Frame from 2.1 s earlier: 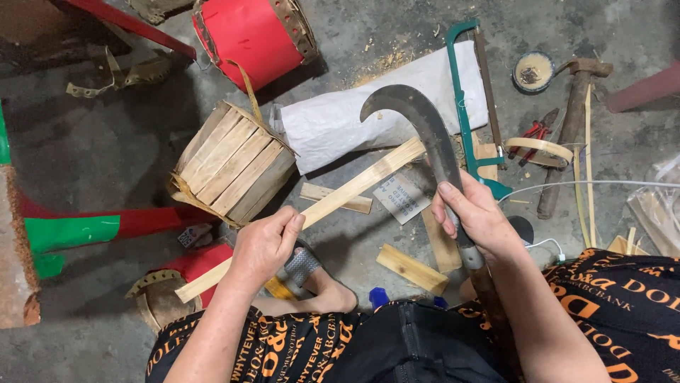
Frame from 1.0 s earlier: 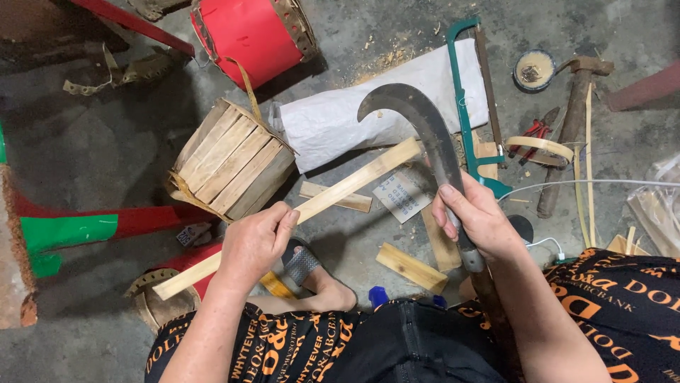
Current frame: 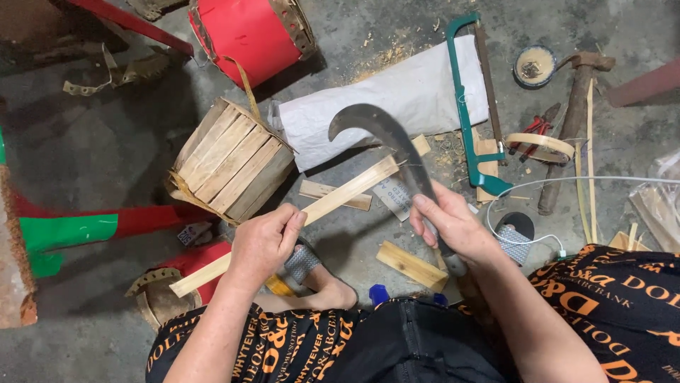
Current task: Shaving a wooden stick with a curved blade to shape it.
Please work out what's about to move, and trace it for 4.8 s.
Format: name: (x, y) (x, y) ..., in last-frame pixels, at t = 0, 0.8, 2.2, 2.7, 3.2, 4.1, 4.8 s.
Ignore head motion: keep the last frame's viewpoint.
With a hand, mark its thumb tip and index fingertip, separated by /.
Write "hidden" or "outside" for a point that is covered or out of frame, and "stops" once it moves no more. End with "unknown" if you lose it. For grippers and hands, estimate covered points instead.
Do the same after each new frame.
curved billhook blade: (420, 183) (436, 174) (441, 174) (442, 173) (444, 171) (431, 176) (437, 173)
right hand: (416, 195)/(412, 208) (430, 179)/(423, 197) (435, 184)/(418, 178) (437, 182)/(420, 176) (438, 180)/(426, 186) (426, 180)/(416, 183) (431, 181)/(417, 190)

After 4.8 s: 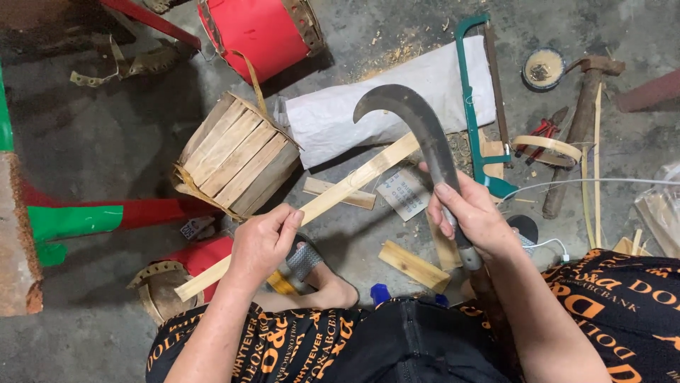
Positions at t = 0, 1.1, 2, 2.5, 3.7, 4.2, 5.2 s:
curved billhook blade: (444, 173) (426, 181) (390, 207) (395, 203) (426, 182) (442, 173) (397, 200)
left hand: (297, 214)/(293, 230) (299, 215)/(289, 226) (316, 211)/(310, 222) (326, 228)/(315, 218) (307, 230)/(309, 220) (306, 231)/(307, 221) (318, 229)/(316, 218)
right hand: (437, 181)/(423, 190) (424, 189)/(416, 197) (390, 216)/(381, 222) (395, 210)/(383, 217) (424, 191)/(412, 197) (437, 180)/(422, 179) (398, 209)/(389, 216)

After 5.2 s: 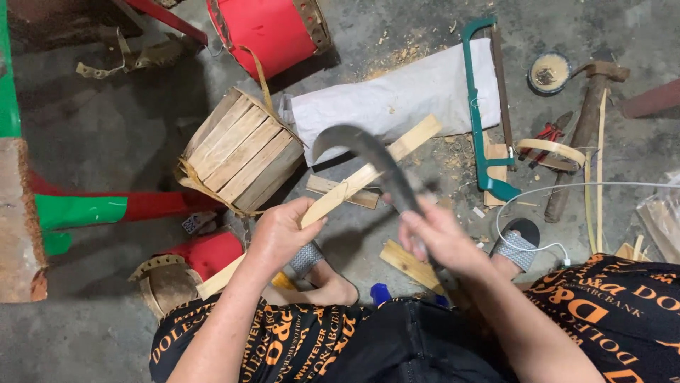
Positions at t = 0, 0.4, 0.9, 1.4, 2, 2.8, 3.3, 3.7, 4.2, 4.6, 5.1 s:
long flat wooden stick: (324, 205) (334, 203) (326, 201) (321, 204) (323, 202) (324, 202) (337, 199) (341, 197) (330, 204) (324, 204) (335, 202)
curved billhook blade: (404, 199) (386, 215) (418, 189) (409, 195) (446, 179) (428, 187) (399, 208) (390, 211) (408, 199) (432, 185) (393, 210)
left hand: (323, 226)/(321, 215) (332, 223)/(331, 213) (320, 223)/(321, 209) (317, 219)/(315, 212) (324, 219)/(323, 208) (327, 219)/(327, 208) (333, 219)/(332, 205) (335, 217)/(332, 201) (322, 222)/(318, 205) (325, 221)/(322, 205) (333, 220)/(333, 204)
right hand: (405, 208)/(396, 215) (385, 225)/(376, 229) (420, 204)/(406, 200) (414, 205)/(404, 196) (443, 188)/(429, 188) (428, 198)/(413, 207) (398, 219)/(385, 215) (391, 223)/(379, 223) (413, 215)/(407, 209) (432, 196)/(427, 202) (392, 224)/(386, 228)

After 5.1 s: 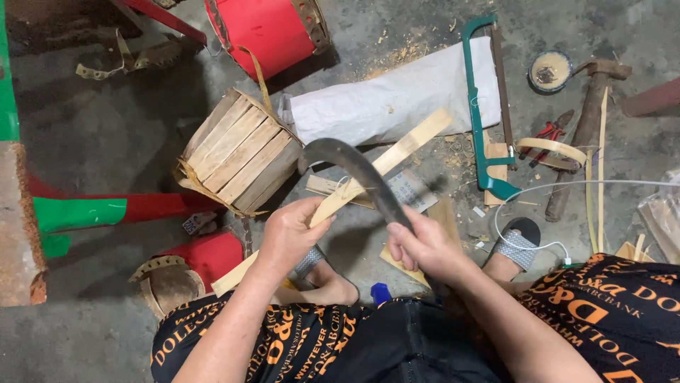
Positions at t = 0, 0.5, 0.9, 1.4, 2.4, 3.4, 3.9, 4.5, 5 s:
long flat wooden stick: (334, 202) (332, 201) (325, 204) (326, 202) (299, 166) (373, 172) (351, 177) (332, 164) (370, 169)
curved billhook blade: (391, 210) (391, 208) (398, 200) (401, 196) (418, 195) (428, 189) (407, 201) (442, 198) (353, 247)
left hand: (332, 220)/(331, 205) (329, 217)/(328, 204) (322, 219)/(315, 211) (322, 219)/(313, 208) (324, 185)/(331, 189) (342, 202)/(330, 178) (393, 231)/(388, 199) (322, 216)/(330, 194) (313, 236)/(310, 244)
right hand: (391, 223)/(385, 227) (389, 218)/(385, 233) (405, 212)/(400, 221) (404, 211)/(399, 223) (399, 215)/(399, 194) (407, 213)/(407, 187) (384, 213)/(389, 210) (441, 242)/(440, 186) (375, 274)/(367, 230)

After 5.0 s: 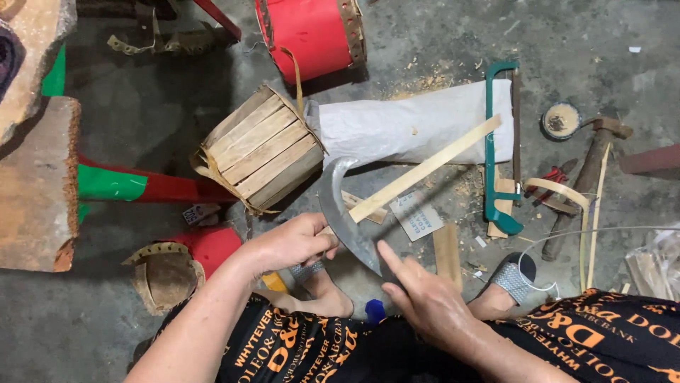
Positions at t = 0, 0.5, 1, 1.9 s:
curved billhook blade: (369, 257) (397, 242) (377, 265) (398, 247)
left hand: (335, 241)/(331, 249) (325, 247)/(328, 255) (319, 248)/(338, 227) (315, 253)/(346, 228)
right hand: (388, 288)/(385, 243) (407, 268)/(408, 226) (389, 285)/(381, 251) (411, 266)/(400, 239)

